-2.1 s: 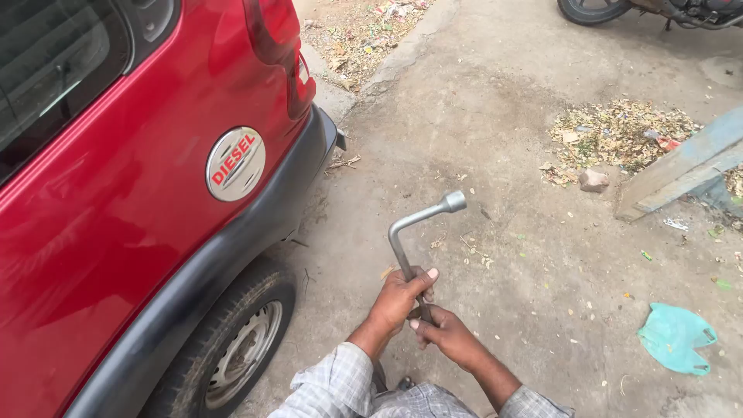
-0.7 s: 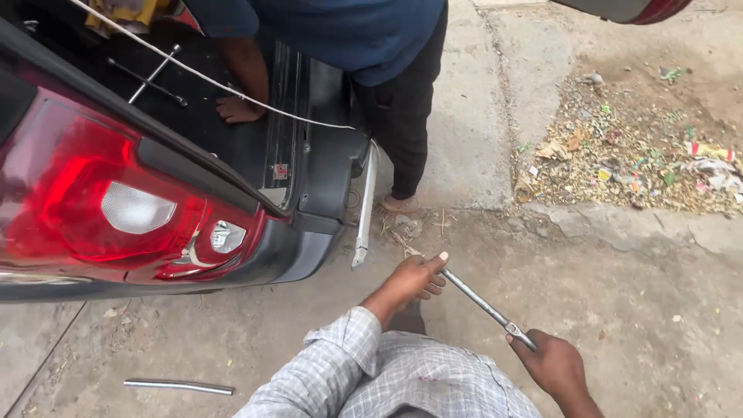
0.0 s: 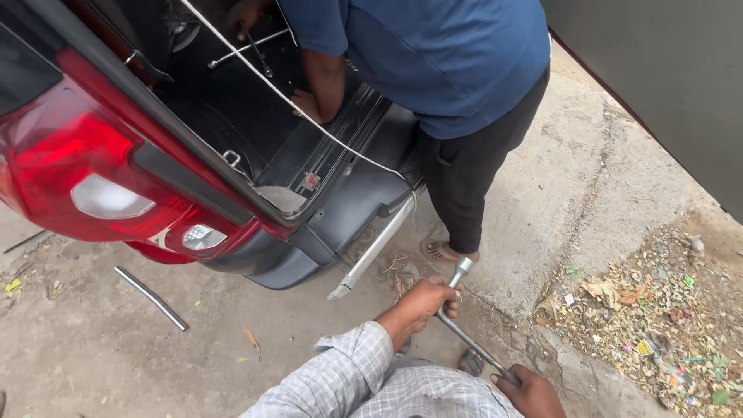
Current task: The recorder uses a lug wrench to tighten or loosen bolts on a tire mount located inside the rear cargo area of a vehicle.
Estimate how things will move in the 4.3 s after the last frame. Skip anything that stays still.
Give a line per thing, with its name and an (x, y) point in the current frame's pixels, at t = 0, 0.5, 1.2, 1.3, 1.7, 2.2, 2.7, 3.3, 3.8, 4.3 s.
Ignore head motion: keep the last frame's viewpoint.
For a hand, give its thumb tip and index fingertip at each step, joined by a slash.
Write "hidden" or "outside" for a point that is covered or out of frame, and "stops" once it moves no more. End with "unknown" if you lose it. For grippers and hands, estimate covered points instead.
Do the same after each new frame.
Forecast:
L-shaped steel lug wrench: (463, 337) (477, 340) (440, 319) (438, 317) (465, 322) (484, 325) (466, 263) (474, 177) (507, 142) (521, 116)
left hand: (455, 297)/(460, 293) (467, 311)/(461, 314) (422, 301)/(404, 290) (419, 299)/(403, 289) (372, 280)/(366, 273) (362, 276)/(363, 276) (395, 190)/(382, 188) (367, 101)/(358, 105) (360, 70)/(344, 64) (355, 57)/(338, 59)
right hand: (497, 382)/(510, 385) (522, 360)/(533, 354) (475, 337)/(487, 334) (472, 336)/(484, 333) unknown

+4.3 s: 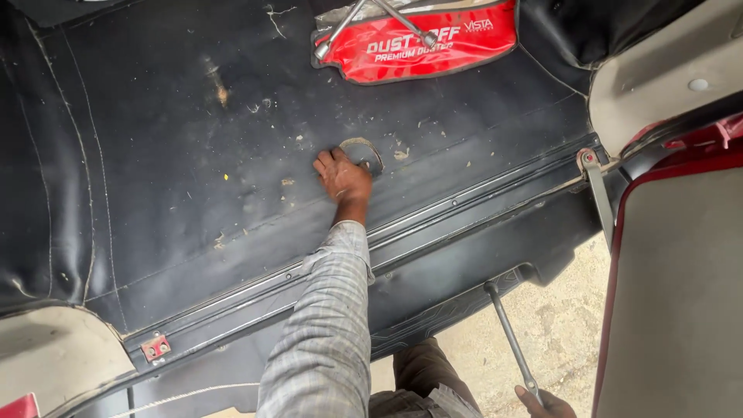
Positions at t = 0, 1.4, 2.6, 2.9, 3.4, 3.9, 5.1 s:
L-shaped steel lug wrench: (511, 338) (412, 190) (386, 213) (397, 211) (392, 221) (402, 218) (393, 223)
small rounded floor mat flap: (362, 158) (364, 164) (374, 195) stops
left hand: (364, 165)/(339, 151) (363, 170)/(349, 168) (383, 218)/(376, 196) (382, 218)/(374, 196) (370, 223)/(366, 195) (369, 231)/(367, 204) (368, 231)/(367, 204)
right hand: (520, 388)/(528, 396) (422, 225)/(434, 245) (389, 230)/(387, 264) (397, 231)/(403, 264) (374, 364)/(377, 356) (424, 316)/(425, 310) (440, 254)/(413, 268)

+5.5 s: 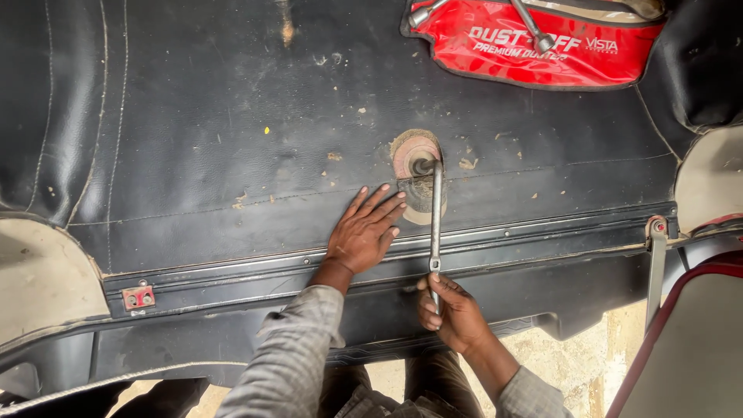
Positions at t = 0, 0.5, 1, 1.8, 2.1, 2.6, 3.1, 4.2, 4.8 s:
L-shaped steel lug wrench: (435, 232) (434, 220) (487, 176) (507, 177) (446, 98) (460, 83) (373, 163) (439, 221) (489, 149)
left hand: (397, 232)/(402, 205) (471, 266)/(470, 274) (354, 218)/(336, 211) (221, 267)/(176, 268) (225, 264)/(179, 264) (223, 264)/(177, 264) (218, 267)/(178, 265) (463, 256)/(444, 260) (494, 189)/(483, 184)
right hand: (443, 272)/(422, 290) (479, 252)/(470, 274) (581, 119)/(576, 138) (627, 169)/(605, 173) outside outside (222, 168)/(239, 170) (443, 315)/(443, 292) (568, 110)/(560, 105)

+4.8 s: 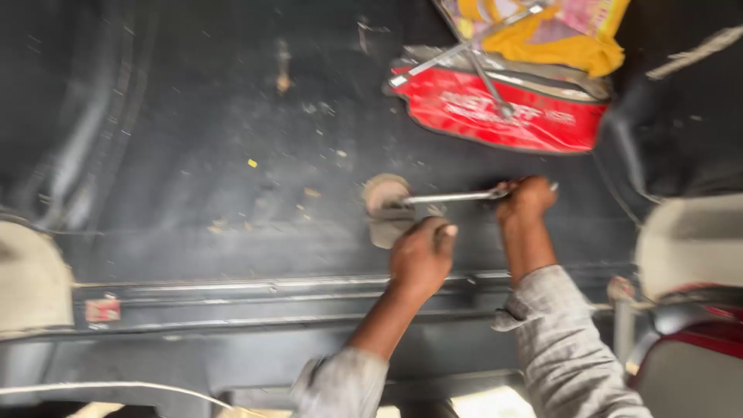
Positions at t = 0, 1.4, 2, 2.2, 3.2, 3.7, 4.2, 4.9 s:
L-shaped steel lug wrench: (467, 196) (409, 133) (347, 252) (398, 258) (472, 201) (407, 143) (358, 226) (400, 257)
left hand: (452, 228)/(445, 224) (411, 67)/(410, 65) (317, 272)/(311, 262) (407, 319)/(393, 324) (565, 205)/(548, 228) (326, 199)/(316, 187) (334, 235)/(301, 211) (410, 262)/(414, 278)
right hand: (536, 165)/(529, 161) (395, 165)/(407, 148) (368, 206)/(379, 199) (401, 211)/(406, 192) (543, 181)/(537, 189) (409, 55)/(403, 57) (276, 294)/(280, 285) (415, 332)/(396, 355)

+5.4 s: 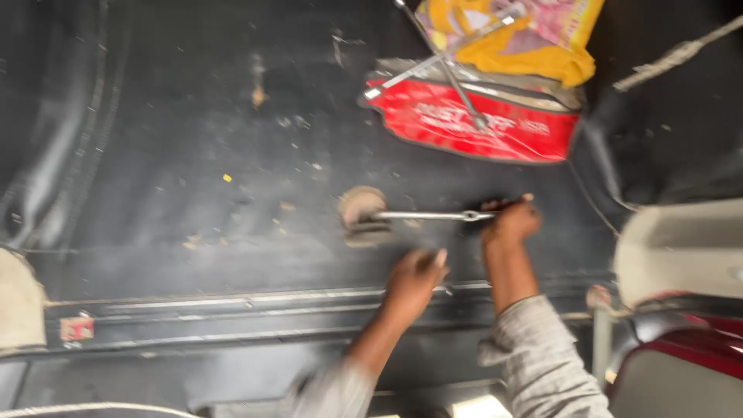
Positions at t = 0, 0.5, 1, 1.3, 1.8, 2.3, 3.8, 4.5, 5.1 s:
L-shaped steel lug wrench: (441, 216) (395, 159) (396, 148) (381, 151) (303, 239) (372, 276) (381, 166) (387, 155) (319, 182)
left hand: (443, 255)/(440, 267) (286, 218)/(269, 199) (416, 92)/(415, 72) (388, 103)/(384, 107) (287, 244)/(259, 255) (394, 339)/(377, 344) (290, 220)/(269, 205) (413, 114)/(392, 113) (298, 135)/(277, 150)
right hand: (530, 192)/(519, 199) (372, 46)/(390, 58) (380, 153)/(394, 151) (366, 171)/(373, 165) (335, 239)/(346, 223) (437, 324)/(419, 353) (371, 60)/(391, 65) (377, 171)/(378, 187) (324, 194)/(333, 198)

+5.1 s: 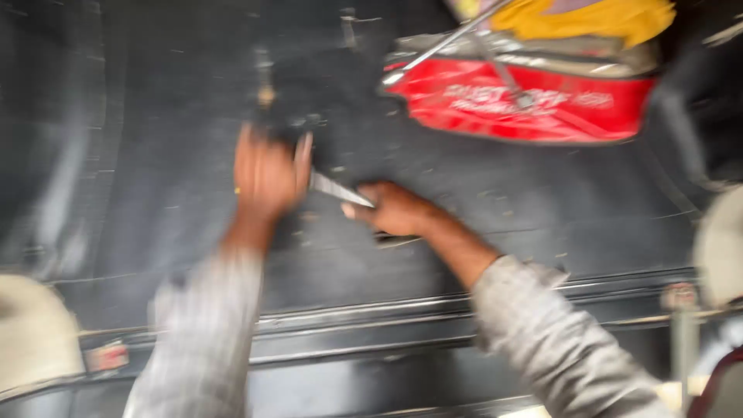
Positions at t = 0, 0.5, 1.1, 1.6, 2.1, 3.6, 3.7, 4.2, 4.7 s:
L-shaped steel lug wrench: (337, 189) (412, 300) (399, 283) (479, 230) (353, 220) (484, 220) (486, 210) (407, 141) (360, 269)
left hand: (309, 139)/(288, 157) (427, 354)/(433, 369) (411, 335)/(414, 338) (533, 241)/(519, 245) (243, 245)/(217, 229) (544, 185)/(563, 191) (543, 184)/(552, 193) (322, 337)/(321, 332) (327, 262)/(294, 262)
right hand: (343, 203)/(353, 205) (391, 243)/(395, 227) (411, 341)/(389, 355) (567, 231)/(538, 238) (311, 149)/(306, 151) (633, 222)/(617, 217) (635, 211)/(597, 223) (393, 62)/(388, 73) (284, 390)/(278, 380)

